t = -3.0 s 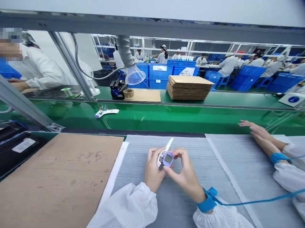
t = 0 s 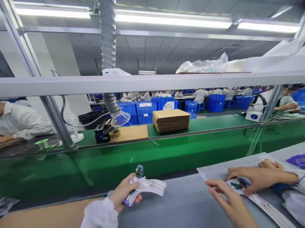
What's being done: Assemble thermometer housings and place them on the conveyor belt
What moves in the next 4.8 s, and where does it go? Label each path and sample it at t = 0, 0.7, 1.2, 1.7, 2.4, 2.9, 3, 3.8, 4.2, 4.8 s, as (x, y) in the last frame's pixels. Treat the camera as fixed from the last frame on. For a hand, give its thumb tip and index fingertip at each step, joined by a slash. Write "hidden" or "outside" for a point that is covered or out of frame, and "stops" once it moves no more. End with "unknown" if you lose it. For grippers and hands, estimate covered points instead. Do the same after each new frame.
white and purple thermometer housing: (144, 185) outside outside outside outside outside outside (159, 226) (155, 223) (160, 225)
left hand: (142, 182)/(140, 177) outside/(158, 225) outside/(157, 224) outside/(158, 226) outside outside outside outside/(155, 220) outside/(148, 207) outside/(156, 214)
right hand: (212, 183)/(207, 181) outside outside/(157, 220) outside/(157, 224) (165, 222)/(165, 224) (166, 224)/outside (166, 225)/outside outside/(163, 213) outside/(161, 224) outside/(159, 223)

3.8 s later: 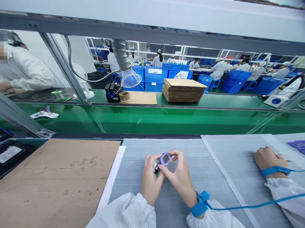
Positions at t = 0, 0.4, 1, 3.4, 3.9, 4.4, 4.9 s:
white and purple thermometer housing: (163, 162) (159, 163) (161, 165) hidden hidden (258, 150) (258, 150)
white and purple thermometer housing: (45, 114) (45, 114) (45, 114) (45, 114) (45, 114) (92, 110) hidden
left hand: (163, 166)/(163, 158) (165, 166)/(156, 150) (167, 170)/(164, 155) (168, 177)/(171, 174) (146, 155)/(151, 152) (114, 119)/(113, 116) (153, 141)/(160, 132)
right hand: (163, 164)/(170, 155) (164, 170)/(170, 160) (162, 172)/(167, 159) unknown

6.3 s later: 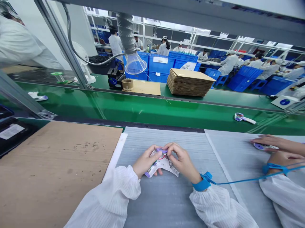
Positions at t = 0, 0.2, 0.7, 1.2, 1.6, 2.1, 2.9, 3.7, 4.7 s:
white and purple thermometer housing: (161, 163) (162, 159) (164, 155) (163, 155) (167, 155) (167, 154) (166, 152) (161, 153) (166, 159)
left hand: (164, 151)/(163, 151) (164, 153)/(162, 151) (164, 155)/(163, 150) (164, 155)/(163, 151) (166, 159)/(167, 153) (166, 158)/(166, 153) (163, 156)/(161, 146) (165, 159)/(162, 145) (169, 161)/(168, 153)
right hand: (169, 154)/(169, 157) (167, 154)/(166, 150) (166, 155)/(163, 150) (166, 155)/(165, 151) (171, 151)/(170, 152) (170, 153)/(169, 155) (162, 154)/(170, 146) (160, 161)/(165, 150) (166, 156)/(163, 154)

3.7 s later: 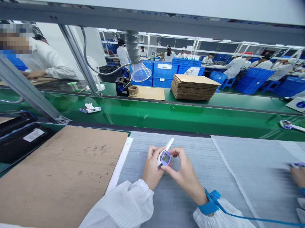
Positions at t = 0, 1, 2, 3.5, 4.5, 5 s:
white and purple thermometer housing: (165, 156) (169, 162) (174, 164) (226, 151) (251, 158) hidden
white and purple thermometer housing: (91, 109) (91, 109) (91, 109) (136, 110) (174, 175) (172, 161)
left hand: (170, 163)/(167, 149) (174, 165)/(173, 157) (177, 175)/(174, 167) (133, 118)/(136, 118) (167, 156)/(169, 158) (169, 159)/(168, 154)
right hand: (165, 165)/(170, 154) (171, 160)/(168, 158) (174, 171)/(171, 162) (208, 149)/(207, 142) (171, 157)/(168, 154) (172, 159)/(168, 153)

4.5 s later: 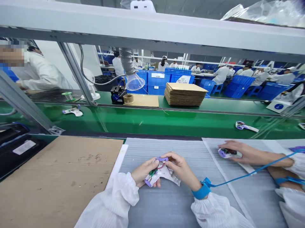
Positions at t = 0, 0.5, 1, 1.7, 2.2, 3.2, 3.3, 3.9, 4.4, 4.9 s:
white and purple thermometer housing: (162, 172) (161, 164) (161, 163) (164, 163) (165, 164) (161, 163) (159, 162) (157, 161) (157, 161) (158, 165)
left hand: (160, 160)/(163, 163) (163, 163)/(162, 159) (162, 163)/(163, 159) (166, 167)/(167, 161) (167, 168)/(168, 162) (167, 167)/(162, 151) (167, 167)/(163, 155) (164, 167)/(162, 156) (164, 166)/(161, 156) (165, 170)/(166, 164)
right hand: (165, 161)/(161, 159) (166, 163)/(161, 157) (166, 163)/(162, 160) (170, 159)/(170, 159) (170, 160)/(168, 162) (162, 162)/(169, 156) (162, 164)/(168, 157) (158, 169)/(164, 159) (156, 170)/(160, 159) (162, 167)/(161, 166)

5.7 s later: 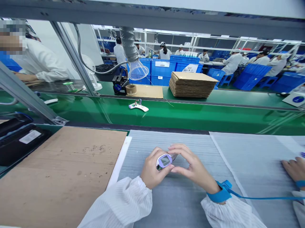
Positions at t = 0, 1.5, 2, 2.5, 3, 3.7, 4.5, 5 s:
white and purple thermometer housing: (164, 161) (228, 148) (239, 156) (239, 156) (239, 156) (239, 156) hidden hidden
white and purple thermometer housing: (139, 106) (158, 105) (175, 151) (170, 176) (170, 157) (165, 156) (170, 158) (163, 152)
left hand: (174, 165)/(172, 160) (153, 108)/(151, 107) (164, 153)/(163, 140) (171, 164)/(172, 160) (170, 159)/(170, 154) (170, 160)/(171, 154) (173, 164)/(175, 158) (166, 157)/(167, 149)
right hand: (171, 168)/(168, 155) (223, 147)/(223, 140) (172, 158)/(169, 147) (167, 154)/(164, 154) (172, 159)/(167, 152) (173, 160)/(169, 156) (175, 156)/(173, 158) (170, 157)/(171, 156)

